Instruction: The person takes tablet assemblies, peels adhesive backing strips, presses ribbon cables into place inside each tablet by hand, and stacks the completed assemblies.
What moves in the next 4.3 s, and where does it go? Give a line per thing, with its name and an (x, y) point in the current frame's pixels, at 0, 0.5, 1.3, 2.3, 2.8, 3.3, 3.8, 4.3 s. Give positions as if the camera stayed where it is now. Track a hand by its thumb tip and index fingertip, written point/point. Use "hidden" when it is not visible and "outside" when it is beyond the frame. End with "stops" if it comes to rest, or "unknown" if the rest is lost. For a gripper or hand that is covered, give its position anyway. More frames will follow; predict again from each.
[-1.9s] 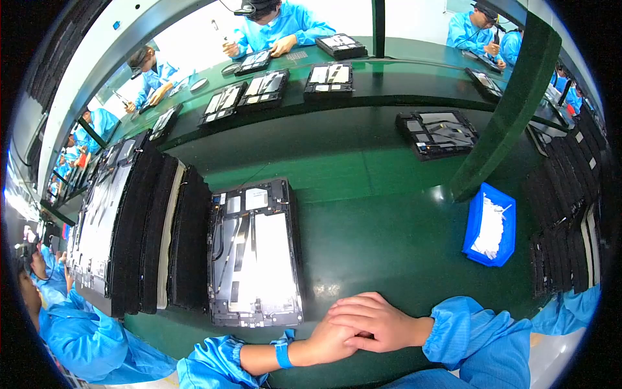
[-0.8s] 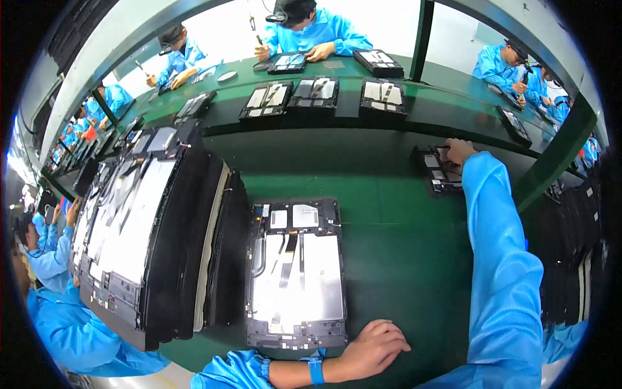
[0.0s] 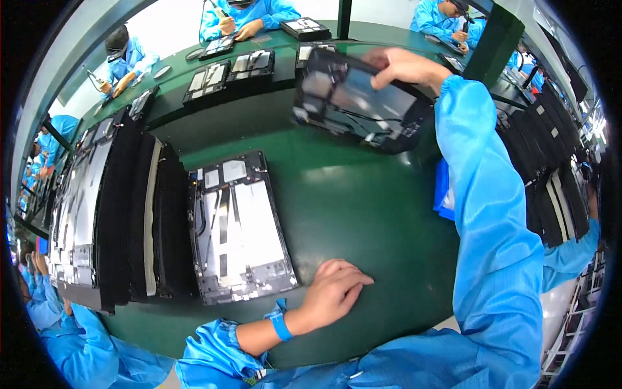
open tablet assembly: (362, 100) (368, 234) (365, 243) stops
wide black ribbon cable: hidden (365, 244) (365, 320) (368, 261) (367, 252) stops
narrow black ribbon cable: hidden (377, 237) (377, 237) (377, 237) (377, 237) (399, 310) (405, 321) (391, 255)
white backing strip: hidden hidden hidden hidden hidden (390, 284) (432, 213) hidden
left hand: (360, 290)/(370, 284) (365, 307)/(326, 261) (356, 308)/(357, 312) (362, 266)/(350, 263) (357, 249)/(356, 234) (380, 303)/(387, 299) (378, 302)/(389, 301) (382, 262)/(375, 257)
right hand: (378, 87)/(361, 71) (402, 210)/(392, 191) (373, 302)/(374, 289) (389, 309)/(381, 302) (392, 278)/(384, 255) (401, 287)/(393, 279) (441, 208)/(441, 205) (400, 298)/(398, 290)

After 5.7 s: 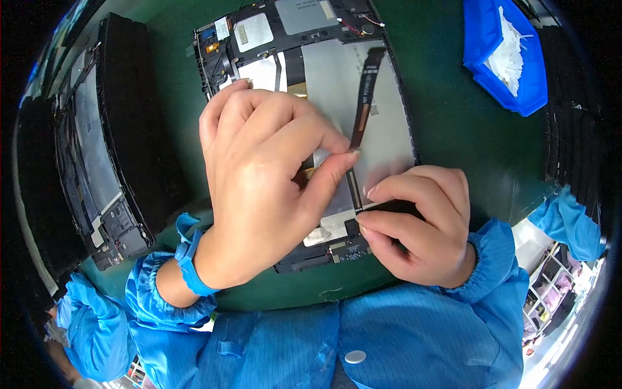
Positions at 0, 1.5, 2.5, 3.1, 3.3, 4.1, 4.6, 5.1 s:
open tablet assembly: (316, 126) (321, 117) (87, 138) (83, 150) stops
narrow black ribbon cable: (356, 144) (30, 200) (30, 200) (30, 200) (30, 200) (30, 200) (30, 200) hidden
left hand: (338, 157)/(318, 152) (278, 184)/(219, 108) (331, 146)/(327, 118) (340, 159)/(338, 145) (347, 145)/(340, 132) (352, 132)/(346, 121) (322, 184)/(320, 164) (330, 173)/(336, 167)
right hand: (374, 228)/(375, 220) (400, 131)/(413, 65) (132, 94)/(134, 17) (278, 133)/(270, 128) (279, 132)/(264, 120) (286, 119)/(268, 115) (257, 163)/(243, 159) unknown

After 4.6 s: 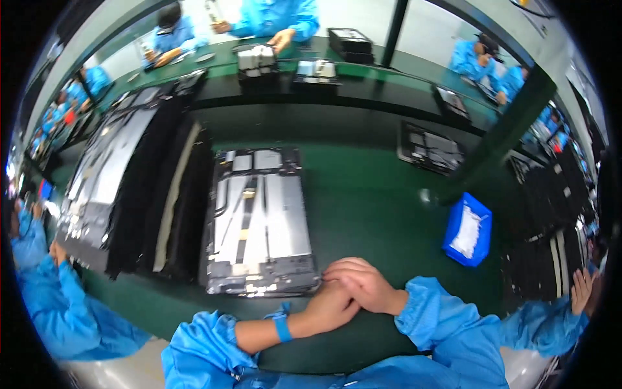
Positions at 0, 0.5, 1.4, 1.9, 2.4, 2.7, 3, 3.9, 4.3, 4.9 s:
open tablet assembly: (431, 148) (402, 139) (407, 149) (404, 121) (390, 268) (385, 269) (384, 275) (368, 273) stops
wide black ribbon cable: hidden hidden hidden hidden (390, 264) (390, 264) (390, 264) (375, 349) (381, 297) (378, 300)
white backing strip: hidden hidden hidden hidden hidden hidden hidden (383, 301) (484, 227) hidden
left hand: (362, 301)/(362, 292) (367, 297)/(371, 294) (392, 281)/(394, 280) (372, 285)/(378, 278) (374, 338)/(341, 276) (358, 344)/(340, 290) (362, 350)/(349, 311) (363, 329)/(374, 333) (379, 291)/(382, 286) (374, 295)/(374, 286)
right hand: (343, 280)/(330, 278) (389, 127)/(387, 123) (275, 46)/(270, 41) (431, 99)/(431, 86) (423, 248)/(413, 234) (424, 264)/(420, 242) (421, 278)/(433, 245) (388, 314)/(394, 306) (487, 234)/(491, 227) (394, 344)/(390, 336)

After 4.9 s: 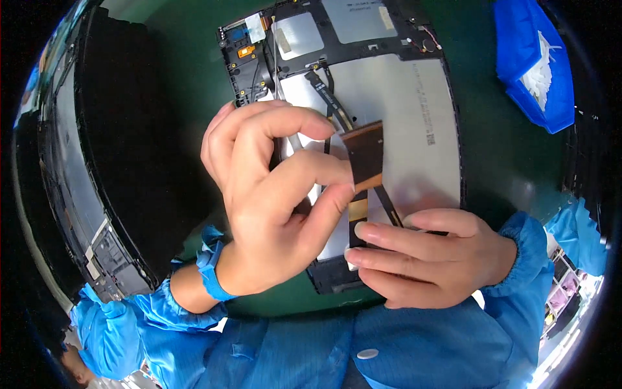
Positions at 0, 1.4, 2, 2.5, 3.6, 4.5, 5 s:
wide black ribbon cable: (362, 180) (312, 148) stops
narrow black ribbon cable: (384, 199) (371, 158) (384, 302) (374, 276) (377, 286) (385, 153) (401, 154)
white backing strip: hidden hidden (382, 261) (372, 255) hidden hidden hidden
left hand: (342, 185)/(334, 171) (368, 248)/(371, 222) (378, 281)/(379, 290) (356, 271)/(361, 270) (348, 237)/(369, 242) (377, 178)/(365, 175) (386, 172)/(369, 171)
right hand: (393, 283)/(383, 273) (411, 268)/(410, 208) (396, 251)/(393, 248) (380, 260)/(371, 243) (571, 90)/(548, 37) (477, 200)/(467, 150) (419, 245)/(413, 230)

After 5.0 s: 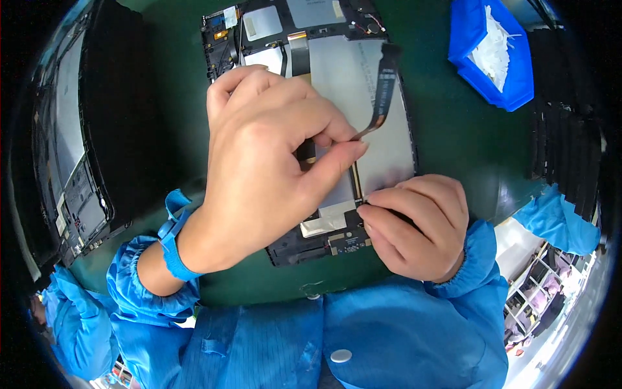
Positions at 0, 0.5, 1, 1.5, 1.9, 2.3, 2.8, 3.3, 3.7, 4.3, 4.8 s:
open tablet assembly: (316, 122) (316, 122) (316, 122) (316, 122) (316, 122) (316, 122) (317, 106) (92, 90) (77, 122) (63, 137) (63, 137)
narrow black ribbon cable: (360, 136) (360, 141) (360, 146) (362, 147) (358, 148) (334, 109) (48, 152) stops
left hand: (342, 150)/(325, 146) (333, 150)/(324, 145) (329, 149)/(322, 145) (333, 147)/(322, 144) (326, 148)/(317, 146) (299, 130)/(296, 84) (263, 161)/(225, 94) (289, 153)/(297, 122) (309, 166)/(313, 151) (302, 165)/(303, 116) (308, 162)/(309, 121)
right hand: (380, 228)/(372, 210) (373, 224)/(369, 211) (372, 227)/(367, 212) (376, 224)/(372, 212) (366, 225)/(361, 216) (334, 239)/(348, 187) (398, 121)/(410, 67) outside (101, 89)/(138, 14) unknown

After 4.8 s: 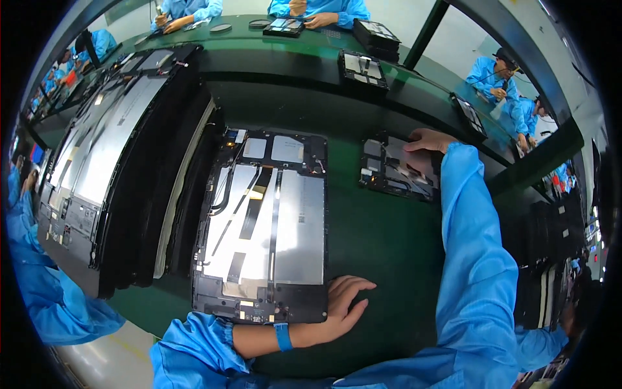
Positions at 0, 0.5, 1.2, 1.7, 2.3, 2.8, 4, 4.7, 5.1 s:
open tablet assembly: (400, 167) (405, 142) (357, 263) (360, 263) (360, 272) stops
wide black ribbon cable: hidden (363, 267) (363, 267) (363, 267) (363, 334) (362, 329) (371, 282) (374, 271) (379, 274)
white backing strip: hidden hidden hidden hidden hidden (366, 304) (473, 237) hidden hidden
left hand: (367, 304)/(373, 285) (359, 296)/(362, 271) (341, 325)/(332, 283) (341, 305)/(328, 263) (356, 309)/(361, 309) (352, 322)/(357, 322) (362, 278)/(355, 276) (364, 274)/(363, 262) (368, 286)/(378, 278)
right hand: (406, 149)/(412, 138) (443, 139)/(443, 127) (403, 275)/(412, 251) (404, 277)/(419, 247) (392, 298)/(393, 285) (373, 317)/(375, 310) (471, 244)/(478, 234) (379, 323)/(374, 298) (393, 335)/(386, 332)

